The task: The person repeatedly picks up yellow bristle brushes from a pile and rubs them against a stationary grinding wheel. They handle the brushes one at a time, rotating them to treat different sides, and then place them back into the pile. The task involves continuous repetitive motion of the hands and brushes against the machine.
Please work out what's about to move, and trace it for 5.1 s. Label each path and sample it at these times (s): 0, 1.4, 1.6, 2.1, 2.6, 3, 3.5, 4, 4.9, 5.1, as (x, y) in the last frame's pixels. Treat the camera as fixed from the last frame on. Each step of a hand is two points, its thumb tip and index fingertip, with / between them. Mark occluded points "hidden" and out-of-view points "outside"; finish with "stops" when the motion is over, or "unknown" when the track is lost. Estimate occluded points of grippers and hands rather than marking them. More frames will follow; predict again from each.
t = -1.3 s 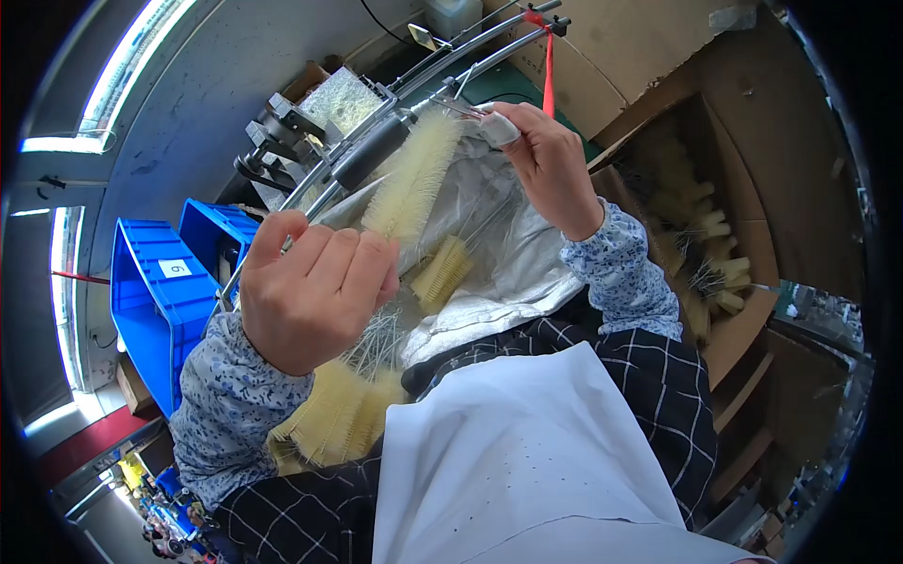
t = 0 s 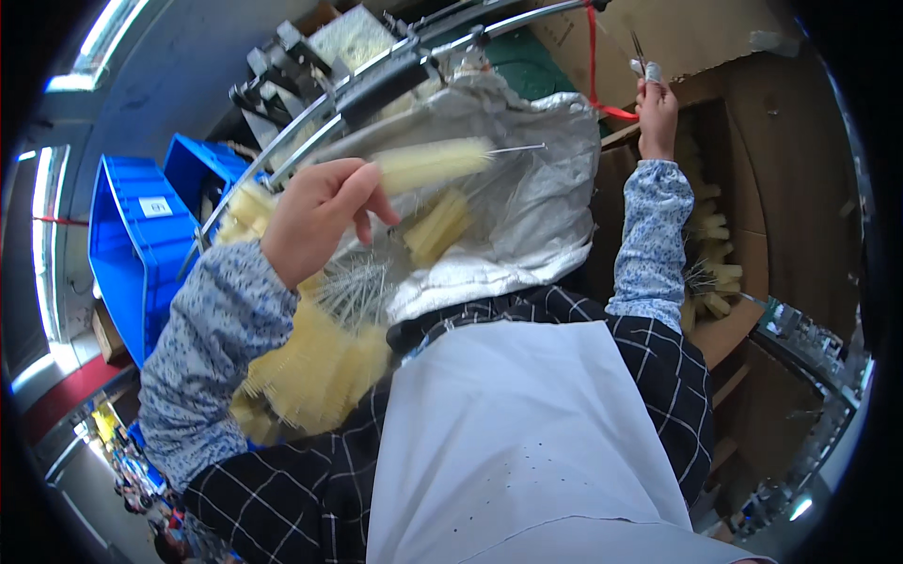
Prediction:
yellow bristle brush: (427, 165) (276, 198) (331, 65) (349, 52) (349, 53) (349, 43) (357, 42) (300, 85) (361, 40) (368, 35)
yellow bristle brush: hidden hidden (271, 345) (243, 348) (236, 341) (237, 337) (235, 339) (230, 345) (225, 338) (225, 330)
sliding carriage with black grip: (381, 89) (381, 89) (381, 89) (381, 89) (381, 89) (381, 89) (384, 92) (318, 143) (379, 92) (378, 92)
left hand: (375, 165)/(381, 204) (269, 370)/(252, 347) (275, 378)/(263, 353) (221, 387)/(209, 368) (216, 385)/(202, 376) (225, 374)/(208, 366) (218, 382)/(204, 375) (215, 388)/(199, 380) (205, 392)/(187, 371) (202, 382)/(184, 357)
right hand: (648, 74)/(637, 84) (304, 225)/(284, 193) (366, 65)/(344, 56) (370, 48)/(356, 48) (366, 50)/(356, 49) (373, 43)/(352, 34) (402, 31)/(397, 13) (349, 69)/(343, 57) (408, 20)/(404, 11) (427, 1)/outside

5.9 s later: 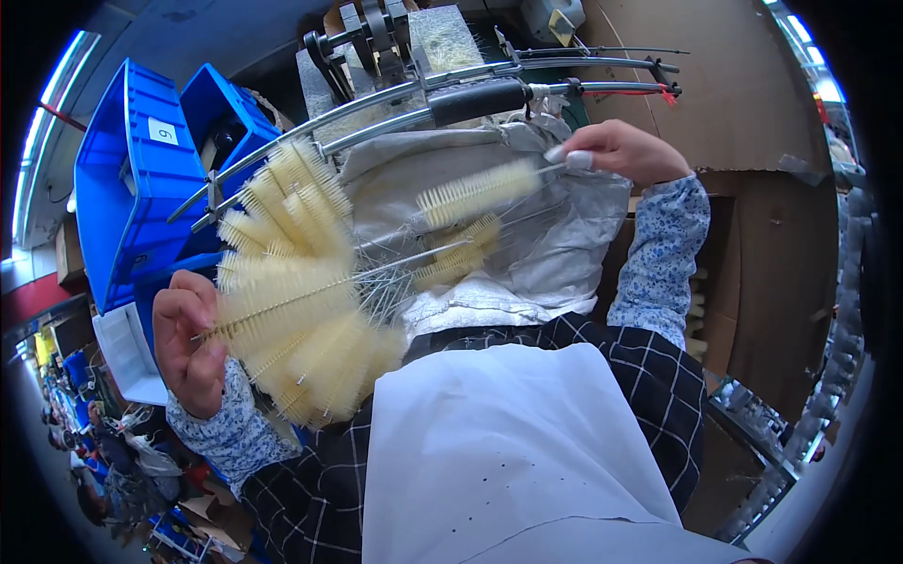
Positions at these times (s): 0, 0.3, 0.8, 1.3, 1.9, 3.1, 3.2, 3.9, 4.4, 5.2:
yellow bristle brush: (480, 193) (476, 210) (469, 241) stops
yellow bristle brush: (282, 303) (348, 288) (460, 47) (447, 47) (456, 47) (452, 38) (453, 37) (381, 54) (368, 58) (494, 39)
yellow bristle brush: hidden hidden hidden hidden hidden (253, 304) (255, 305) (256, 316) (259, 309) (276, 274)
sliding carriage with black grip: (478, 102) (478, 102) (478, 102) (478, 102) (478, 102) (480, 101) (481, 101) (392, 123) (379, 127) (470, 102)
left hand: (222, 348)/(200, 312) (320, 317)/(325, 290) (253, 333)/(229, 276) (352, 234)/(360, 191) (306, 261)/(316, 207) (231, 335)/(218, 294) (234, 335)/(221, 295) (234, 347)/(222, 304) (239, 344)/(229, 297) (250, 296)/(231, 261)
right hand: (575, 161)/(558, 151) (395, 270)/(373, 260) (481, 55)/(469, 41) (467, 52)/(455, 39) (476, 53)/(465, 40) (503, 46)/(510, 23) (503, 47)/(506, 26) (435, 57)/(431, 52) (422, 64)/(418, 53) (561, 40)/(554, 37)

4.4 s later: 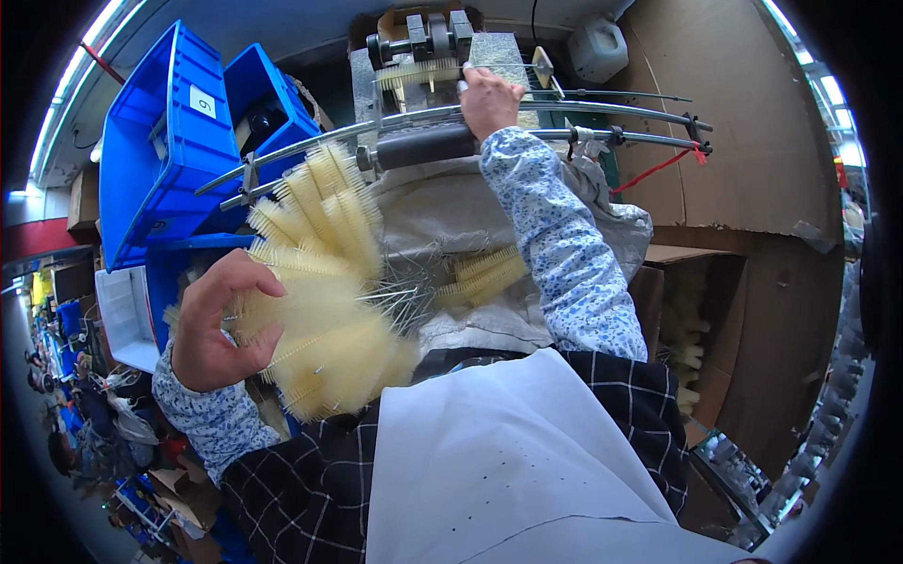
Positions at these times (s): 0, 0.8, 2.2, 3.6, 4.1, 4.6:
yellow bristle brush: (419, 73) (540, 74) (488, 264) stops
yellow bristle brush: (296, 306) (321, 276) (497, 74) (408, 76) (461, 69) (518, 67)
yellow bristle brush: hidden hidden (319, 344) (287, 341) (291, 333) (317, 276)
sliding carriage with black grip: (426, 147) (516, 136) (516, 136) (412, 150) (472, 141) (518, 137)
left hand: (270, 336)/(268, 290) (289, 292)/(276, 255) (291, 370)/(297, 354) (260, 366)/(231, 344) (252, 355)/(225, 328) (271, 290)/(257, 262)
right hand: (471, 89)/(468, 77) (605, 86)/(598, 81) (509, 76)/(492, 67) (454, 89)/(457, 80) (516, 85)/(513, 75) (590, 75)/(584, 66)

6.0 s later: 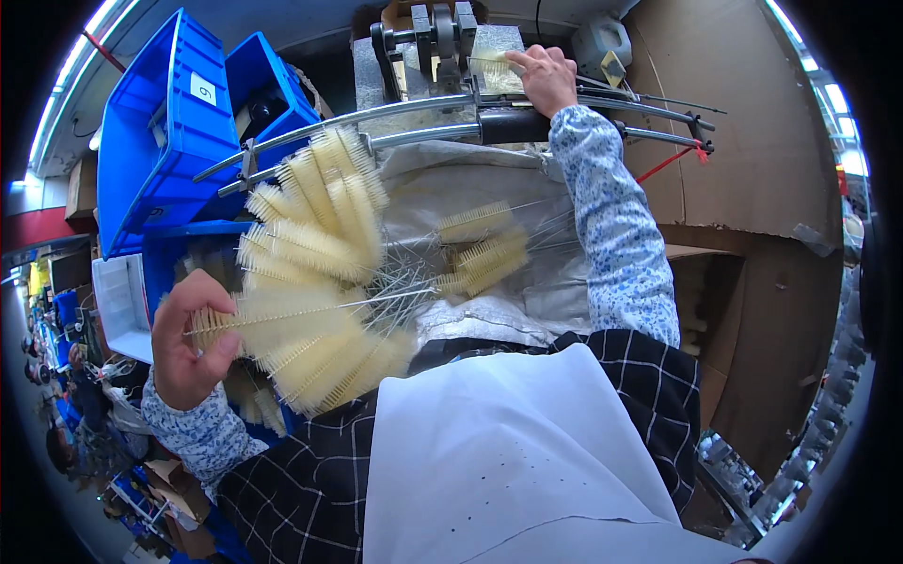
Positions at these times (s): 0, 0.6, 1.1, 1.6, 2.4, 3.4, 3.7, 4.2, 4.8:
yellow bristle brush: (501, 62) (509, 59) (456, 59) (422, 63) (525, 59) (475, 220) stops
yellow bristle brush: (275, 317) (297, 312) (293, 316) (302, 314) (316, 292) (513, 69) (507, 68) (514, 57) (478, 58)
yellow bristle brush: hidden hidden hidden hidden hidden (319, 318) (310, 317) (280, 309) (269, 316)
sliding carriage with black grip: (522, 125) (526, 126) (463, 130) (424, 134) (531, 126) (531, 126) (531, 126) (530, 126) (490, 128)
left hand: (238, 337)/(228, 301) (260, 338)/(250, 292) (257, 343)/(248, 298) (268, 343)/(259, 295) (268, 318)/(257, 290) (306, 368)/(321, 308) (274, 350)/(282, 318) (260, 355)/(239, 299) (256, 361)/(233, 303)
right hand: (524, 69)/(507, 58) (552, 76)/(558, 57) (502, 75)/(505, 60) (467, 78)/(468, 64) (587, 66)/(582, 55) (534, 78)/(527, 65) (528, 75)/(518, 61) (549, 73)/(557, 48) (527, 77)/(528, 58)

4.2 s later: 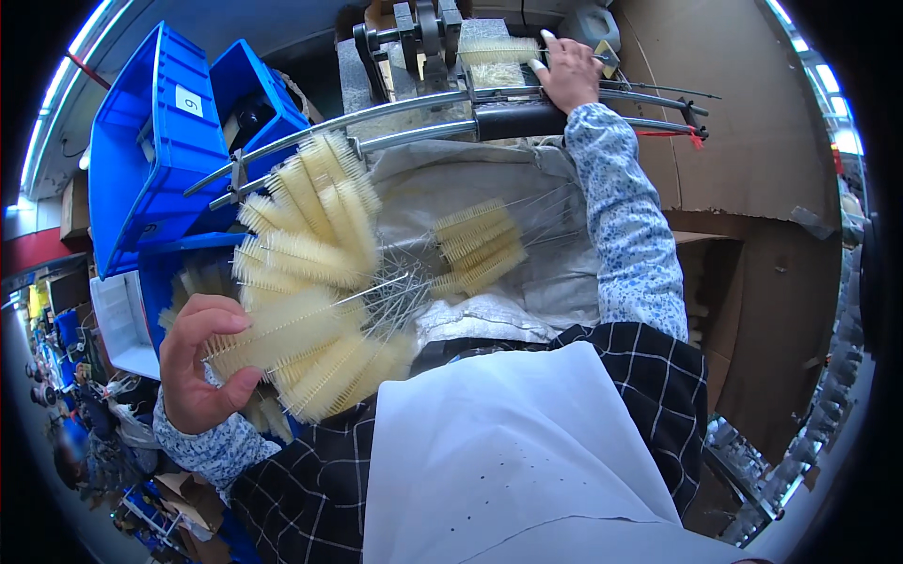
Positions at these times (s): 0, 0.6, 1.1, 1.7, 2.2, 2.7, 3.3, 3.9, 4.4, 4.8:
yellow bristle brush: (499, 51) (463, 53) (403, 61) (505, 51) (470, 221) stops
yellow bristle brush: (275, 329) (264, 338) (286, 335) (284, 269) (381, 253) (502, 66) (492, 58) (503, 51) (468, 52) (404, 62)
yellow bristle brush: hidden hidden hidden hidden hidden (316, 322) (309, 309) (302, 290) (295, 303) (302, 301)
sliding carriage with black grip: (519, 120) (479, 124) (410, 134) (529, 114) (520, 120) (520, 120) (520, 120) (525, 120) (480, 124) (409, 134)
left hand: (259, 377)/(233, 322) (256, 383)/(227, 327) (269, 378)/(247, 320) (239, 327)/(233, 295) (319, 286)/(320, 259) (313, 359)/(311, 309) (281, 339)/(290, 309) (260, 327)/(262, 296) (258, 334)/(260, 305) (268, 336)/(273, 306)
right hand: (537, 65)/(543, 39) (514, 70)/(514, 51) (457, 71)/(454, 64) (564, 54)/(563, 43) (573, 160)/(550, 141) (522, 78)/(506, 59) (515, 60)/(495, 48) (546, 66)/(553, 46) (516, 68)/(515, 52) (454, 69)/(452, 63)

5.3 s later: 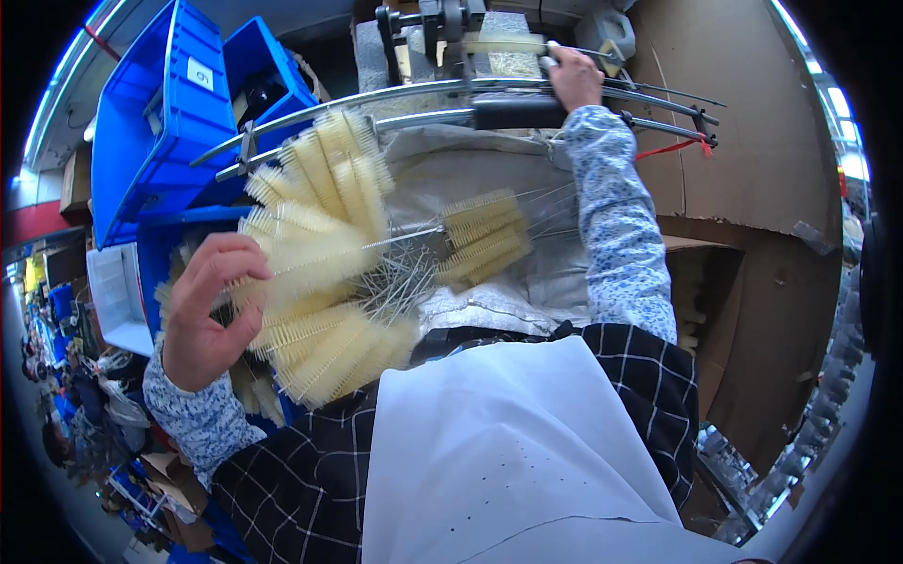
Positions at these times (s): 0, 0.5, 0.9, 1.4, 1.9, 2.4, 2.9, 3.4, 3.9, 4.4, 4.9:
yellow bristle brush: (505, 44) (554, 65) (534, 104) (492, 189) (492, 189) (492, 189) (492, 189) (492, 189) (492, 189) (492, 189) hidden
yellow bristle brush: (303, 264) (336, 227) (418, 200) (518, 54) (514, 53) (520, 44) (494, 42) (422, 45) (504, 43) (550, 54) hidden
yellow bristle brush: hidden hidden hidden (324, 251) (300, 280) (298, 273) (290, 277) (302, 281) (297, 272) (311, 262) (420, 173)
sliding carriage with black grip: (518, 111) (539, 113) (539, 113) (539, 113) (539, 113) (539, 113) (505, 112) (425, 117) (517, 112) (543, 113) (543, 113)
left hand: (253, 300)/(257, 268) (277, 245)/(277, 219) (390, 215)/(399, 158) (294, 261)/(306, 231) (253, 302)/(247, 283) (259, 306)/(259, 268) (251, 310)/(253, 272) (262, 313)/(266, 278) (249, 303)/(250, 267) (258, 280)/(262, 238) (384, 200)/(409, 138)
right hand: (557, 62)/(555, 49) (615, 89)/(604, 80) (448, 210)/(423, 186) (541, 63)/(529, 48) (538, 61)/(525, 48) (552, 57)/(558, 32) (539, 61)/(542, 45) (472, 61)/(472, 48) (552, 62)/(552, 48) (610, 76)/(602, 70) (461, 184)/(444, 154)

